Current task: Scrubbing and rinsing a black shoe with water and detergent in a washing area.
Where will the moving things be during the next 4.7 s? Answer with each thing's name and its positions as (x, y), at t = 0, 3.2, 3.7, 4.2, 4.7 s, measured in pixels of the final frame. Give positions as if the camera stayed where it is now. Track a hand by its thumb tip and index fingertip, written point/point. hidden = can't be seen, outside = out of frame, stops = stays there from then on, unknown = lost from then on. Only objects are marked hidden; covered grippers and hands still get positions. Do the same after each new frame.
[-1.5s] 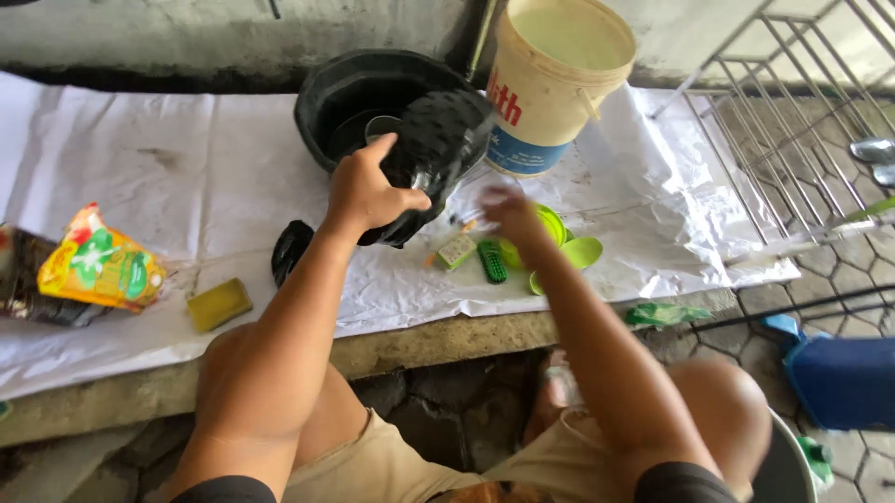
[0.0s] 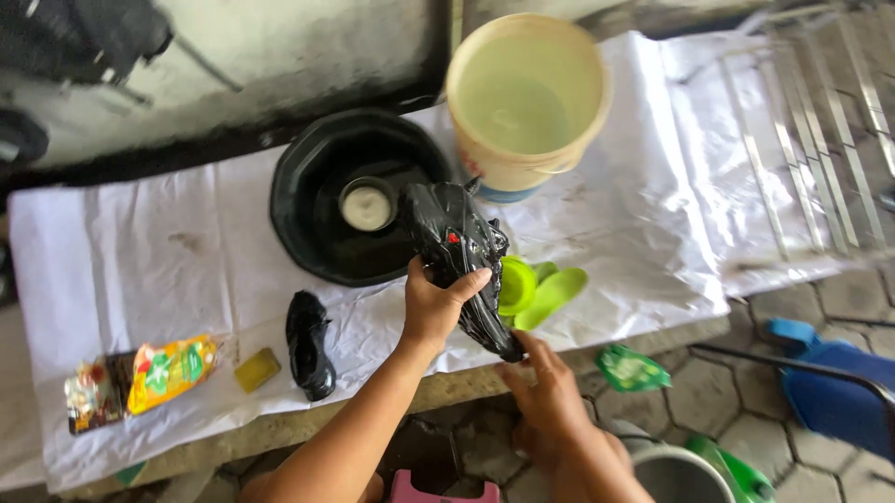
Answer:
left hand: (484, 273)/(453, 249) (431, 445)/(412, 425) (374, 447)/(363, 431) (314, 391)/(309, 384) (331, 359)/(330, 361)
right hand: (500, 369)/(514, 331) outside (498, 302)/(502, 299) (411, 374)/(413, 371) (460, 316)/(467, 291)

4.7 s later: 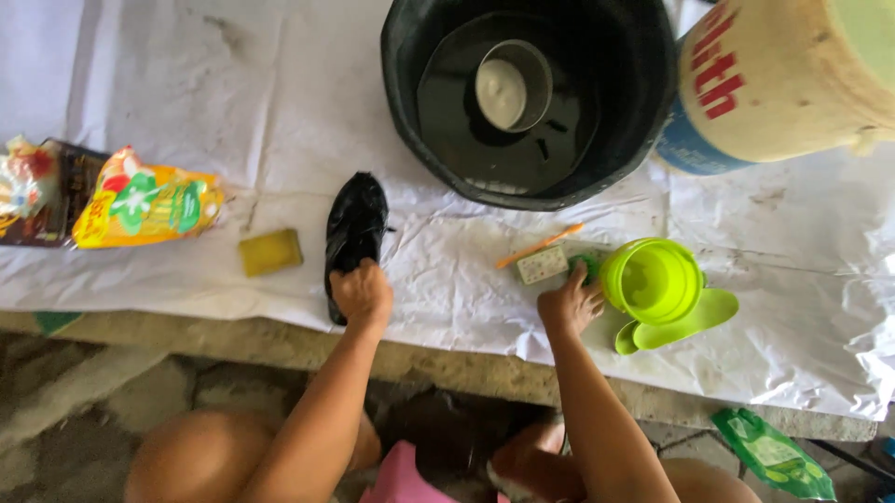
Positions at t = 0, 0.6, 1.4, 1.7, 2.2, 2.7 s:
black shoe: (355, 242) (414, 309) (455, 320) (463, 297) (432, 321) (432, 315)
green scrub brush: (585, 267) (573, 284) (518, 311) (508, 283) (440, 299) (450, 310)
left hand: (374, 280)/(372, 281) (414, 290)/(386, 294) (464, 337)/(456, 284) (443, 260)/(420, 218) (413, 257)/(457, 257) (407, 262)/(437, 264)
right hand: (557, 293)/(580, 266) (552, 301)/(588, 276) (495, 283)/(507, 268) (470, 283)/(516, 231) (443, 293)/(466, 252) (457, 300)/(466, 274)

